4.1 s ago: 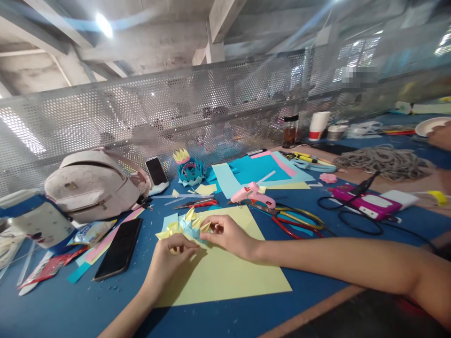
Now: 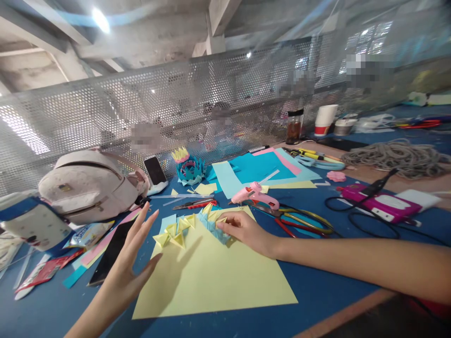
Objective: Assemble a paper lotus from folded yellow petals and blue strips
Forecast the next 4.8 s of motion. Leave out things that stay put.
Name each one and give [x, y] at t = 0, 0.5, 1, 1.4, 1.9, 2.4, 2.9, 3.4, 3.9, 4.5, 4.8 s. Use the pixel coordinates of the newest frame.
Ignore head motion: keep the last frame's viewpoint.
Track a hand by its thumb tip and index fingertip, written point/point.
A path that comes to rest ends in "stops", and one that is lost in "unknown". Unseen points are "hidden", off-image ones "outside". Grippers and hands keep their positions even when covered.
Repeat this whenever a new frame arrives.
blue and yellow paper lotus ring: [216, 226] [216, 216] [217, 223] [213, 225] [210, 228] [213, 232] [218, 236] [217, 248] stops
left hand: [159, 248]/[159, 216] [191, 236]/[196, 236] [216, 221]/[217, 220] [211, 224]/[207, 225] [198, 221]/[201, 217] [197, 217]/[195, 229] [202, 222]/[208, 224] [204, 225]/[209, 225] [187, 215]/[192, 238] [180, 224]/[201, 215] [181, 225]/[204, 218]
right hand: [215, 224]/[224, 233] [221, 214]/[222, 221] [221, 229]/[218, 221] [216, 245]/[214, 228] [227, 220]/[222, 210] [229, 210]/[231, 225] [228, 211]/[233, 224] [225, 225]/[232, 238] [224, 230]/[234, 241] stops

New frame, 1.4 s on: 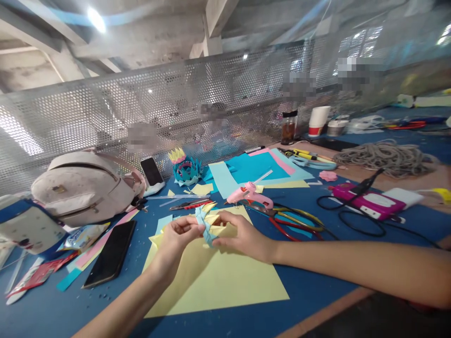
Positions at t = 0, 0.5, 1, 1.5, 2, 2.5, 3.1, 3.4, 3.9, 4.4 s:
blue and yellow paper lotus ring: [207, 224] [204, 227] [207, 231] [211, 235] [210, 247] [210, 251] [210, 250] [211, 249] [211, 251] [210, 258]
left hand: [205, 223]/[201, 225] [192, 221]/[195, 216] [191, 216]/[189, 228] [196, 222]/[202, 224] [197, 225]/[203, 225] [181, 215]/[186, 238] [175, 224]/[196, 215] [176, 225]/[199, 218] [186, 234]/[190, 235] [208, 259]/[202, 248]
right hand: [209, 244]/[208, 227] [219, 219]/[216, 209] [222, 209]/[224, 224] [222, 211]/[227, 223] [218, 224]/[226, 236] [217, 229]/[227, 239] [217, 227]/[224, 239] [217, 227]/[224, 239] [217, 228]/[228, 239] [213, 238]/[221, 248]

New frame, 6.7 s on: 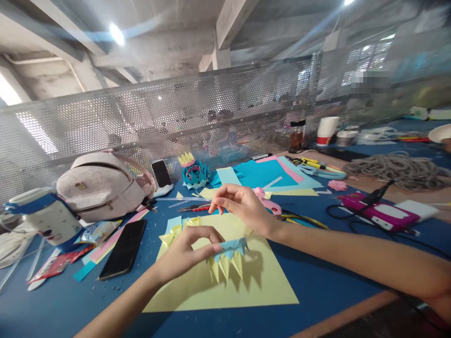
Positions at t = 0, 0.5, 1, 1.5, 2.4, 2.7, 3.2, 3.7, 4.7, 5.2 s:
blue and yellow paper lotus ring: [227, 255] [210, 245] [221, 239] [223, 240] [205, 222] [202, 224] [198, 224] [202, 225] [196, 221] [188, 218]
left hand: [225, 245]/[221, 255] [217, 225]/[220, 220] [200, 222]/[202, 231] [164, 220]/[171, 201] [197, 227]/[201, 215] [202, 240]/[201, 239] [197, 233]/[197, 232] [203, 235]/[205, 230] [199, 232]/[197, 226] [191, 226]/[192, 225]
right hand: [213, 198]/[216, 203] [207, 215]/[208, 217] [218, 206]/[201, 209] [211, 233]/[213, 231] [217, 233]/[215, 236] [218, 235]/[219, 237] [215, 237]/[214, 236] [211, 244]/[213, 240] [273, 209]/[282, 222] [257, 205]/[259, 204]

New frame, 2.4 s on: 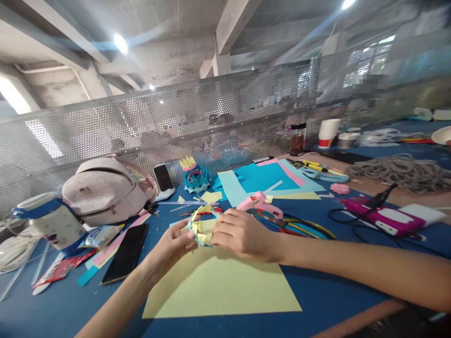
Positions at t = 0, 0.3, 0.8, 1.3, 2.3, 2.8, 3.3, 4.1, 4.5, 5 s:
blue and yellow paper lotus ring: [204, 227] [201, 229] [198, 229] [201, 230] [196, 226] [189, 223] [186, 228] [199, 237] stops
pink hot glue gun: [259, 203] [259, 203] [259, 203] [259, 203] [256, 204] [256, 202] [237, 207] [234, 224] stops
left hand: [197, 232]/[201, 220] [202, 246]/[201, 244] [197, 238]/[197, 237] [203, 240]/[205, 235] [199, 237]/[198, 231] [191, 231]/[192, 230] [188, 242]/[189, 239] [192, 248]/[201, 246] stops
right hand: [217, 238]/[215, 241] [218, 240]/[219, 242] [215, 242]/[214, 241] [211, 249]/[213, 245] [272, 213]/[282, 227] [257, 210]/[259, 209] [239, 218]/[236, 216] [236, 233]/[253, 235] [235, 234]/[250, 236] [236, 233]/[239, 231]

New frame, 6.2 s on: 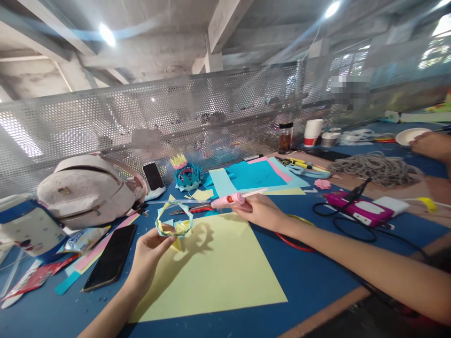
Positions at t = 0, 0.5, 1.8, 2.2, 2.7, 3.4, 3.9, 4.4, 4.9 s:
blue and yellow paper lotus ring: [174, 221] [169, 222] [156, 218] [157, 218] [158, 218] [159, 219] [164, 220] [169, 222] [170, 222]
folded yellow paper petal: hidden hidden [179, 229] [183, 229] [184, 215] [185, 218] [196, 228] [200, 233] [199, 236]
left hand: [176, 235]/[175, 232] [172, 235]/[173, 229] [164, 230]/[164, 222] [164, 232]/[164, 224] [166, 234]/[164, 224] [166, 232]/[165, 225] [171, 233]/[170, 227] [175, 235]/[174, 231] [175, 235]/[174, 231]

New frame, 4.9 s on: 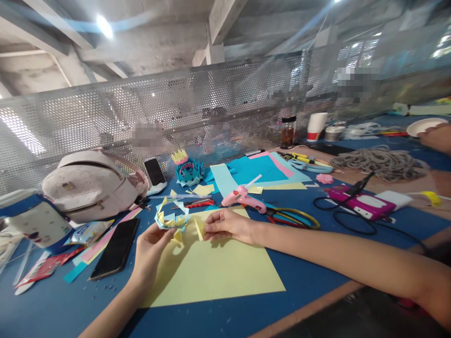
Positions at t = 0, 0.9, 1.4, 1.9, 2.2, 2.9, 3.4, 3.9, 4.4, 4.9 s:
blue and yellow paper lotus ring: [171, 215] [172, 215] [172, 215] [173, 215] [173, 215] [173, 215] [173, 215] [178, 218] [192, 231] [193, 242]
folded yellow paper petal: [199, 228] [199, 231] [203, 226] [207, 228] [205, 226] [209, 228] [207, 231] [207, 222] [205, 237] [204, 245]
left hand: [176, 227]/[176, 224] [177, 227]/[176, 223] [178, 228]/[177, 224] [178, 228]/[177, 223] [178, 228]/[177, 223] [178, 228]/[177, 224] [178, 228]/[178, 224] [183, 232]/[182, 224] [193, 246]/[193, 240] [192, 254]/[193, 257]
right hand: [202, 228]/[205, 228] [203, 231]/[195, 233] [202, 231]/[197, 219] [203, 235]/[210, 227] [204, 228]/[199, 222] [203, 219]/[200, 229] [204, 222]/[199, 234] [203, 218]/[201, 220] [201, 227]/[201, 224] [202, 239]/[201, 238]

